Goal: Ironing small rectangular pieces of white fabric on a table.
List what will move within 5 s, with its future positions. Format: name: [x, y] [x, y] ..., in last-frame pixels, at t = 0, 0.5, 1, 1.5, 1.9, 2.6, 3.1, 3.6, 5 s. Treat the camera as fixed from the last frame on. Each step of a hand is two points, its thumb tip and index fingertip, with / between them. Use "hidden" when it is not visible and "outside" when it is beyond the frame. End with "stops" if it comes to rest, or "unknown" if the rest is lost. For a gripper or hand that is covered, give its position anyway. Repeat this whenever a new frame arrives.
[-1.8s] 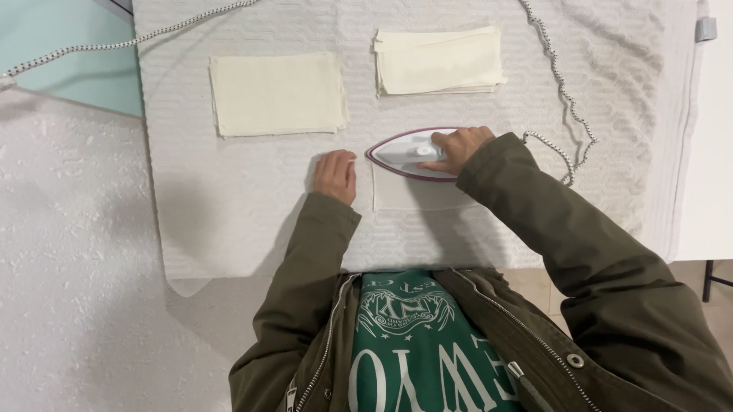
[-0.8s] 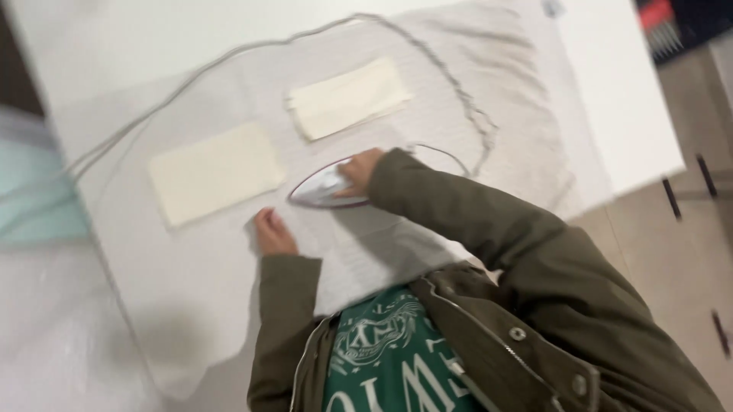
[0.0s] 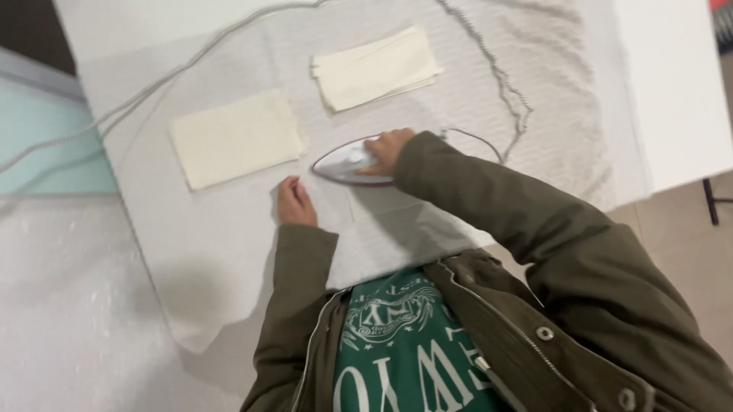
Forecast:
white and magenta iron: [369, 160] [407, 155] [449, 148] [467, 142] [489, 123] [504, 120] stops
rectangular white fabric piece: [387, 193] [387, 193] [387, 193] [372, 188] [383, 188] [426, 177] [358, 200] [369, 205] [372, 203]
left hand: [299, 185]/[296, 178] [358, 208]/[331, 178] [353, 211]/[326, 182] [356, 172]/[357, 162] [395, 161]/[390, 158] [398, 195]/[389, 166] [338, 225]/[326, 205] [328, 191]/[320, 187] [419, 213]/[410, 177]
right hand: [359, 175]/[371, 149] [396, 163]/[418, 139] [437, 150]/[463, 136] [456, 140]/[484, 129] [452, 133]/[470, 110] [449, 157]/[450, 153] [344, 190]/[335, 165] [421, 180]/[423, 170] [429, 178]/[426, 173]

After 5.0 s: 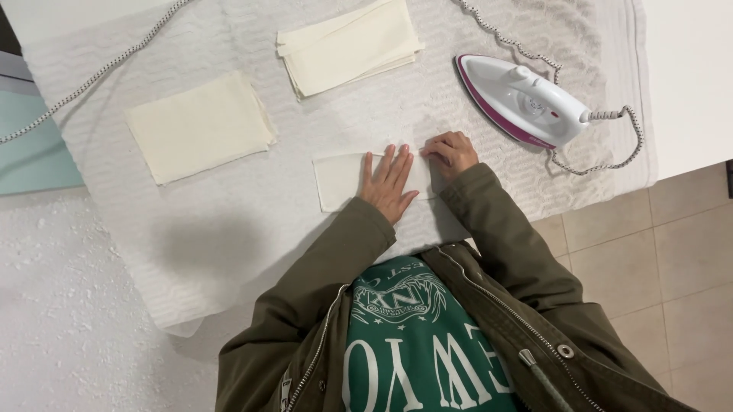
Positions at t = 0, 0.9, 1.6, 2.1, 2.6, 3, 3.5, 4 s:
white and magenta iron: [522, 101] [512, 96] [471, 152] [449, 151] [421, 147] [404, 149] [396, 148] [384, 152]
left hand: [417, 192]/[410, 154] [418, 191]/[409, 154] [412, 189]/[406, 156] [344, 165]/[353, 156] [332, 173]/[341, 160] [323, 175]/[330, 159] [323, 172]/[328, 161] [316, 172]/[323, 157]
right hand: [428, 155]/[425, 150] [508, 93]/[534, 73] [468, 165]/[492, 146] [448, 164]/[467, 143] [424, 159]/[440, 138] [407, 162]/[423, 140] [400, 160]/[417, 137] [389, 164]/[405, 142]

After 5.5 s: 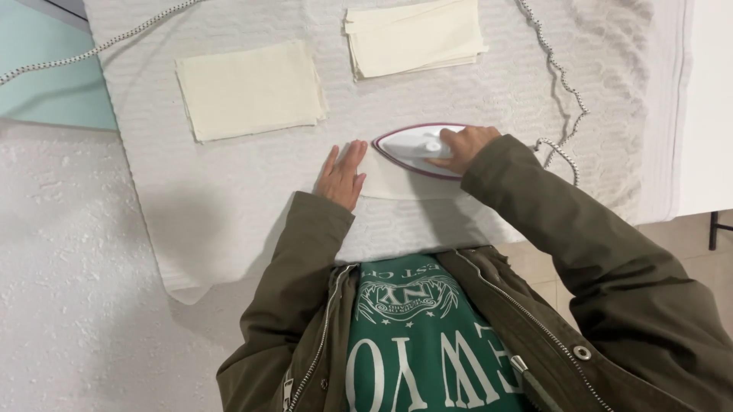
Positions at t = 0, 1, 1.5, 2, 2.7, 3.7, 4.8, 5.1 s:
white and magenta iron: [435, 150] [495, 158] [469, 191] [461, 165] [467, 165] [433, 173] [401, 162] [415, 165]
rectangular white fabric piece: [407, 180] [410, 175] [398, 171] [395, 167] [395, 168] [443, 156] stops
left hand: [362, 174]/[359, 142] [363, 154]/[355, 145] [359, 151]/[347, 152] [356, 143]/[349, 145] [353, 140]/[345, 144] [377, 143]/[368, 145] [355, 139]/[359, 130] [358, 140]/[361, 132]
right hand: [427, 162]/[448, 145] [486, 165]/[511, 154] [473, 195]/[486, 195] [463, 166]/[477, 173] [467, 168]/[481, 174] [431, 177]/[442, 183] [397, 169]/[414, 168] [413, 169]/[424, 175]

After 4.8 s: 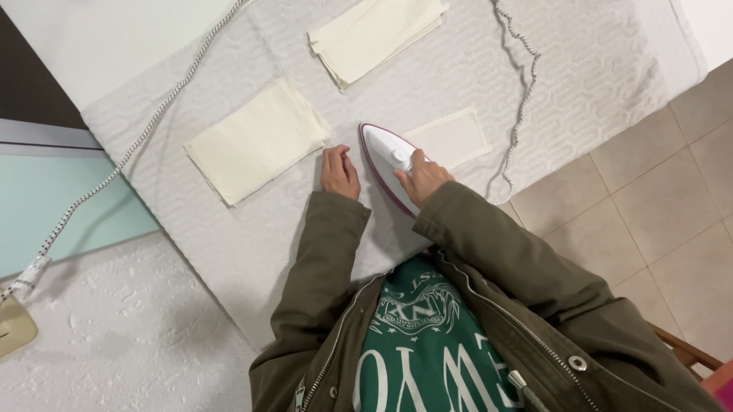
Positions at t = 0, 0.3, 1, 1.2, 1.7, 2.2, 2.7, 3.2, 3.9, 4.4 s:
white and magenta iron: [393, 168] [409, 164] [511, 83] [539, 59] [539, 59] [539, 59] [539, 59] [550, 51] [608, 17] [483, 80]
rectangular white fabric piece: [435, 142] [435, 142] [368, 167] [372, 165] [354, 70] [339, 1] stops
rectangular white fabric piece: hidden hidden hidden hidden hidden hidden [197, 117] [211, 113] [432, 65] [415, 106]
left hand: [345, 159]/[346, 149] [348, 159]/[348, 150] [323, 170]/[306, 164] [326, 164]/[317, 162] [296, 77]/[290, 78] [249, 58]/[241, 51] [253, 83]/[245, 90] [248, 97]/[238, 95] [403, 115]/[401, 83] [391, 159]/[364, 126]
right hand: [397, 171]/[415, 163] [413, 165]/[429, 165] [514, 78]/[533, 35] [392, 133]/[379, 105] [405, 43]/[395, 24] outside [404, 40]/[404, 27] [561, 52]/[588, 33] [619, 12]/[642, 29] [481, 81]/[511, 70]

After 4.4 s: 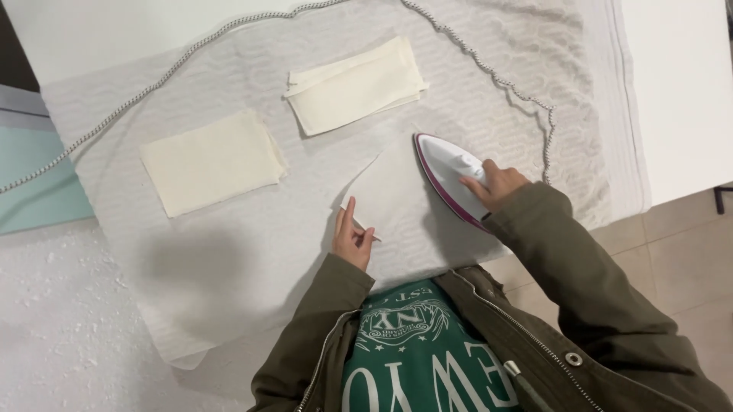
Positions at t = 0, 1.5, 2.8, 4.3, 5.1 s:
white and magenta iron: [462, 180] [404, 185] [381, 203] [490, 125] [490, 125]
rectangular white fabric piece: [401, 189] [382, 197] [400, 161] [386, 177] [386, 212]
left hand: [371, 230]/[351, 197] [372, 232]/[347, 196] [326, 216]/[320, 195] [344, 191]/[335, 186] [337, 209]/[329, 189]
right hand: [461, 181]/[484, 176] [407, 191]/[431, 182] [383, 206]/[408, 198] [442, 119]/[444, 99] [436, 175]/[435, 168]

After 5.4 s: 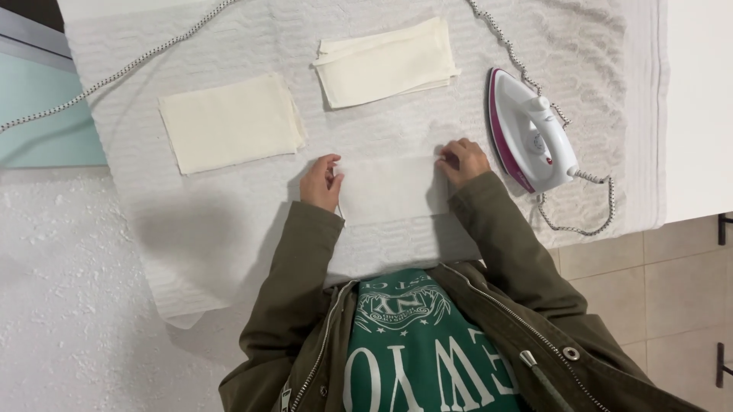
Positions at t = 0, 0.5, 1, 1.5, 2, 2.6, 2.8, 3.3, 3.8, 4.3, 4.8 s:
white and magenta iron: [531, 130] [531, 130] [531, 130] [531, 130] [531, 130] [509, 145] [498, 161] [485, 155] [465, 153] [446, 153] [426, 152]
rectangular white fabric piece: [392, 189] [392, 187] [404, 192] [374, 184] [374, 185] [377, 185] [377, 188] [391, 191] [389, 192] [384, 196] [381, 195]
left hand: [342, 175]/[337, 156] [344, 185]/[335, 150] [408, 164]/[419, 146] [404, 177]/[425, 156] [403, 178]/[426, 156] [405, 177]/[426, 156] [406, 178]/[426, 157] [386, 176]/[399, 160] [368, 179]/[383, 162] [342, 177]/[342, 170] [326, 180]/[327, 174]
right hand: [439, 162]/[443, 153] [440, 155]/[444, 149] [441, 158]/[439, 152] [442, 159]/[441, 154] [467, 151]/[461, 148] [506, 159]/[529, 138] [497, 178]/[513, 153] [489, 175]/[502, 149] [469, 173]/[479, 146] [446, 172]/[457, 146] [430, 170]/[443, 145]

